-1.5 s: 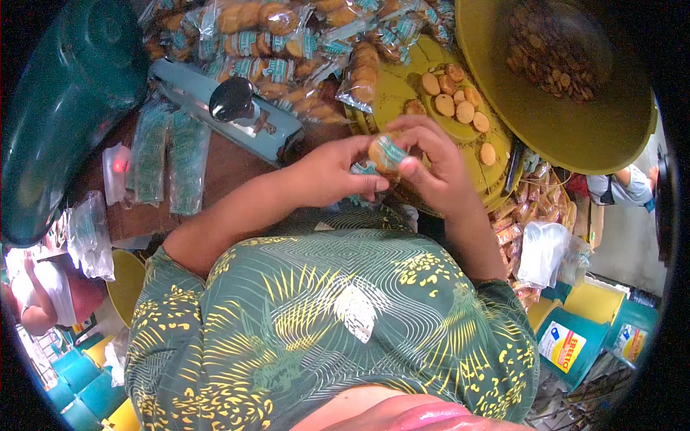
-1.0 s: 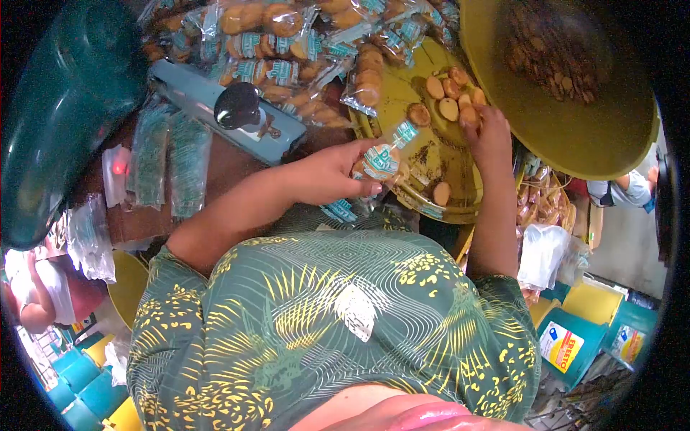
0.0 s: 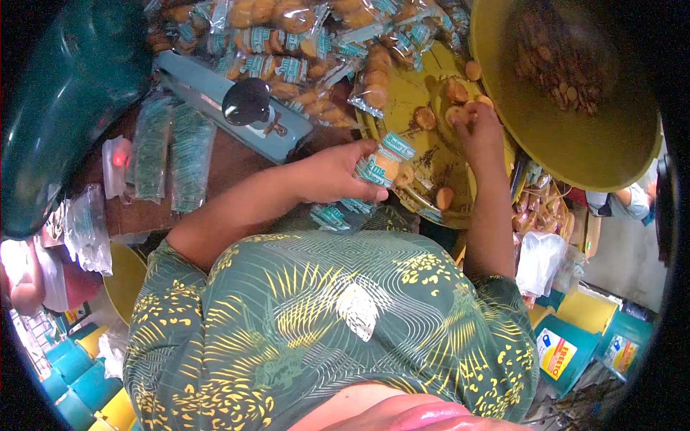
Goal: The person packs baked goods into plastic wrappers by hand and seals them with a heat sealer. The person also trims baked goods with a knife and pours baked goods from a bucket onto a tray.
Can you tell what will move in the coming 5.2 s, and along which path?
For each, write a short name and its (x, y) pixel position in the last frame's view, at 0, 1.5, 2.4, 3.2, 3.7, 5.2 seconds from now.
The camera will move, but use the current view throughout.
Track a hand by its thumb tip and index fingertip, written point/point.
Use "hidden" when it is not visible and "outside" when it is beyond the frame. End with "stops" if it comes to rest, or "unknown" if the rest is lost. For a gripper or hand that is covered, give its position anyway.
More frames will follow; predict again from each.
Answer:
clear printed biscuit wrapper: (376, 172) (369, 169) (278, 163) (230, 153) (233, 150) (342, 94)
blue heat sealer with black knob: (235, 107) (235, 107) (235, 107) (215, 107) (211, 107) (237, 108)
left hand: (387, 199)/(391, 165) (386, 198)/(384, 149) (268, 177)/(271, 135) (225, 141)/(228, 119) (237, 127)/(236, 113) (166, 138)/(163, 132)
right hand: (462, 114)/(468, 110) (397, 145)/(403, 127) (289, 125)/(299, 80) (270, 99)/(242, 74) (267, 102)/(238, 90) (489, 109)/(499, 98)

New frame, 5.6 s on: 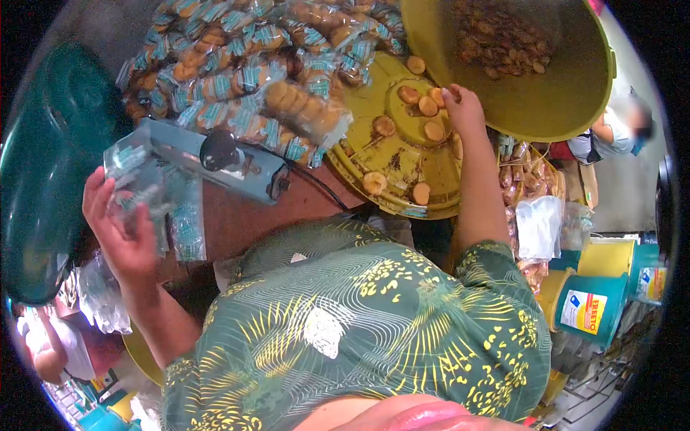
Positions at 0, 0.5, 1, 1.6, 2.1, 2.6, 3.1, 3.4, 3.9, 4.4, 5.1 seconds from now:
clear printed biscuit wrapper: (138, 178) (302, 307) (307, 271) (330, 203) (334, 195) (338, 206) (362, 184) (362, 183) (359, 185) (356, 181) (357, 189)
round golden biscuit: (409, 95) (409, 95) (409, 95) (409, 95) (409, 95) (409, 95) (409, 95) (409, 95) (409, 95) (402, 110) hidden
round golden biscuit: hidden (422, 108) (422, 108) (422, 108) (422, 108) (422, 108) (422, 107) (415, 87) (428, 89) (417, 99) hidden
pair of round golden biscuits: (434, 130) (410, 136) (413, 137) (417, 141) (366, 166) (356, 161) hidden hidden hidden hidden hidden
left hand: (136, 201)/(104, 177) (275, 350)/(288, 212) (298, 267)/(304, 253) (318, 190)/(323, 180) (331, 196)/(339, 160) (371, 190)/(366, 154) (377, 202)/(378, 178) (375, 204)/(378, 181) (371, 202)/(375, 178) (367, 200)/(370, 175) (372, 209)/(372, 174)
right hand: (443, 95)/(453, 90) (416, 132)/(422, 125) (416, 135)/(422, 127) (418, 149)/(423, 134) (369, 177)/(375, 157) (357, 162)/(369, 150) (424, 105)/(430, 95) (412, 90)/(417, 78) (426, 91)/(429, 82) (414, 99)/(415, 89) (369, 149)/(368, 145)

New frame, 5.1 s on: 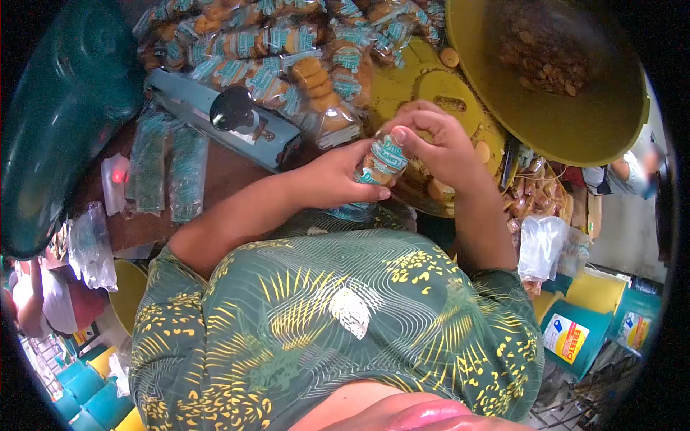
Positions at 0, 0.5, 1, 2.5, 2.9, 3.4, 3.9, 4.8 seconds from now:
clear printed biscuit wrapper: (375, 172) (373, 160) (369, 160) (265, 165) (219, 154) (217, 156) (212, 156) (226, 198)
blue heat sealer with black knob: (223, 116) (223, 116) (223, 116) (223, 116) (212, 115) (201, 122) (206, 120) (225, 117)
round golden biscuit: (450, 57) (441, 62) (433, 67) hidden hidden hidden hidden hidden
left hand: (387, 196)/(392, 159) (389, 182)/(389, 148) (388, 182)/(390, 143) (257, 169)/(260, 141) (213, 146)/(220, 121) (214, 151)/(220, 130) (211, 150)/(220, 127) (232, 237)/(222, 167)
right hand: (395, 133)/(395, 128) (422, 64)/(425, 58) (442, 63)/(445, 58) (295, 122)/(285, 81) (260, 50)/(258, 28) (259, 93)/(234, 74) (261, 98)/(239, 92) (236, 191)/(231, 156)

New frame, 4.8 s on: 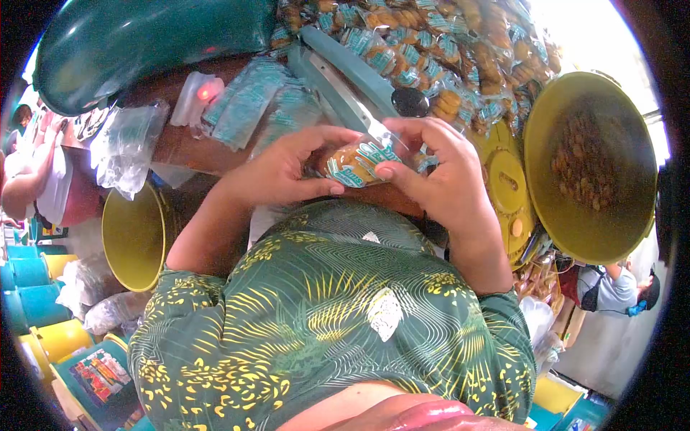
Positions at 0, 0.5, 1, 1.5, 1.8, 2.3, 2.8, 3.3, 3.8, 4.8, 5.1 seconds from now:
clear printed biscuit wrapper: (361, 164) (510, 27) hidden hidden hidden hidden hidden hidden hidden hidden hidden
clear printed biscuit wrapper: hidden (265, 111) (263, 98) (340, 172) (355, 285) (398, 217) (435, 206) (446, 209) (443, 220) (434, 202) (437, 211)
left hand: (343, 199)/(357, 139) (289, 108)/(279, 88) (272, 106)/(274, 95) (331, 184)/(335, 107) (316, 310)/(406, 256) (370, 237)/(424, 215) (427, 198)/(430, 182) (436, 209)/(427, 202) (430, 222)/(426, 213) (422, 196)/(432, 190) (426, 199)/(435, 195)
right hand: (386, 161)/(392, 134) (551, 60)/(544, 55) (537, 229)/(539, 226) (510, 201)/(515, 193) (543, 159)/(543, 155) (552, 141)/(560, 136) (508, 182)/(518, 169) (454, 215)/(459, 214) (480, 236)/(501, 250) (501, 193)/(515, 174) (496, 196)/(508, 181)

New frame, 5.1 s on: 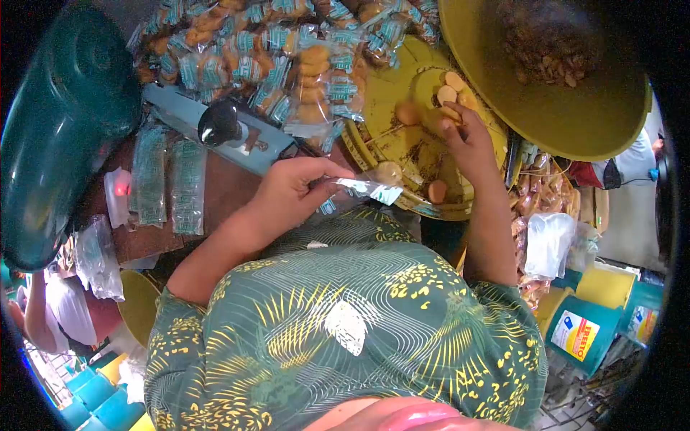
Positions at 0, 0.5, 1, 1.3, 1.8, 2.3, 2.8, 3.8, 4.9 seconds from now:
clear printed biscuit wrapper: (358, 192) (361, 186) (367, 176) (361, 194) (345, 183) (355, 187) (381, 186) (375, 179) (378, 179)
round golden biscuit: (446, 96) (446, 96) (446, 96) (446, 96) (446, 96) (446, 96) (446, 96) (462, 105) (409, 139)
round golden biscuit: hidden (425, 131) (429, 139) (377, 176) hidden hidden hidden hidden hidden
left hand: (339, 185)/(348, 175) (351, 184)/(357, 169) (359, 178)/(362, 157) (383, 198)/(387, 172) (363, 190)/(368, 160) (376, 198)/(375, 169) (399, 204)/(405, 176) (387, 199)/(396, 157) (390, 204)/(395, 162)
right hand: (442, 127)/(449, 104) (443, 139)/(450, 112) (434, 146)/(441, 135) (392, 172)/(395, 161) (436, 105)/(435, 95) (386, 150)/(389, 146) (406, 135)/(410, 124) (466, 105)/(471, 96) (415, 135)/(414, 128)

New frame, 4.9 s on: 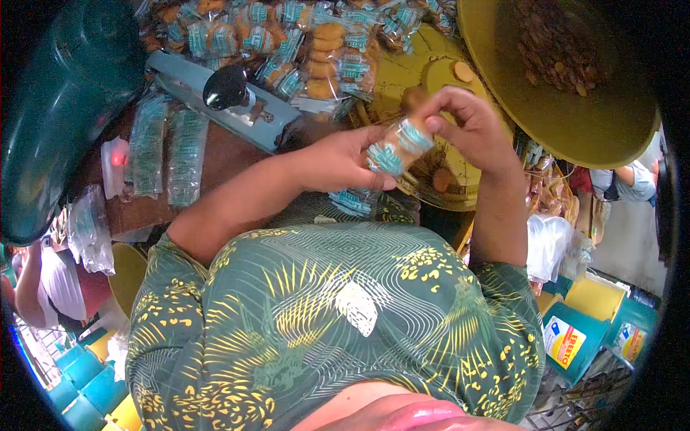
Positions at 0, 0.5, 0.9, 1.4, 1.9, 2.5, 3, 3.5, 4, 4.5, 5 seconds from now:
clear printed biscuit wrapper: (385, 159) (379, 147) (394, 136) (387, 141) (371, 140) (257, 143) (217, 135) (216, 142) (216, 144) (239, 28) hidden
blue heat sealer with black knob: (224, 98) (224, 98) (224, 98) (224, 98) (224, 98) (224, 98) (207, 96) (225, 91) (221, 90) (231, 93) (231, 93)
left hand: (395, 186)/(402, 145) (387, 180)/(391, 137) (387, 180)/(394, 139) (384, 183)/(388, 141) (380, 184)/(387, 123) (254, 151)/(260, 121) (208, 134)/(220, 116) (213, 117)/(220, 107) (221, 140)/(220, 112) (198, 133)/(194, 112) (180, 130)/(172, 123)
right hand: (426, 118)/(426, 111) (405, 106)/(419, 102) (470, 65)/(475, 67) (421, 105)/(423, 96) (389, 106)/(391, 81) (275, 98)/(272, 55) (243, 64)/(204, 32) (259, 83)/(222, 56) (219, 69)/(200, 58) outside (520, 121)/(523, 117)

